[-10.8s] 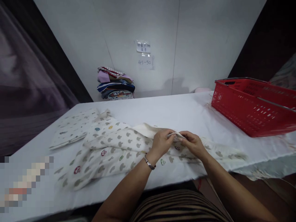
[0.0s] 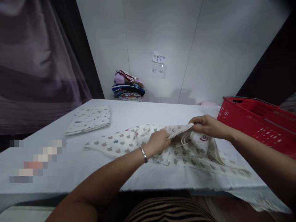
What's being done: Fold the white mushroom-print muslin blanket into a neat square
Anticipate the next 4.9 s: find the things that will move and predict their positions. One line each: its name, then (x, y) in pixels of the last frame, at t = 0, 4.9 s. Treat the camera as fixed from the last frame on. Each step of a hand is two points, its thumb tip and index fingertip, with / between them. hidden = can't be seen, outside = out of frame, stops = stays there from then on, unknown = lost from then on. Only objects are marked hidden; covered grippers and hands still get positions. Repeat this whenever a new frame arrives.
white mushroom-print muslin blanket: (173, 148) (165, 142)
right hand: (190, 129)/(188, 129) (202, 118)/(203, 117)

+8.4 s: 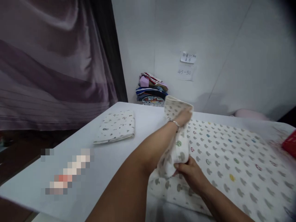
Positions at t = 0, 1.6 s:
white mushroom-print muslin blanket: (217, 163) (225, 164)
right hand: (174, 166)/(173, 162) (208, 158)/(206, 158)

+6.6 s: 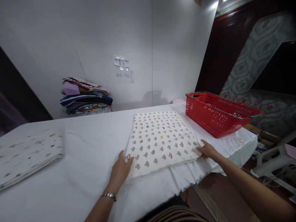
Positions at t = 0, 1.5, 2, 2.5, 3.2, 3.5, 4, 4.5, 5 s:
white mushroom-print muslin blanket: (162, 139) (160, 137) (149, 130) (137, 131) (137, 144) (133, 146) stops
left hand: (131, 156)/(123, 151) (119, 155)/(117, 146) (92, 116)/(92, 111) (84, 127)/(85, 121) (83, 151)/(83, 148) unknown

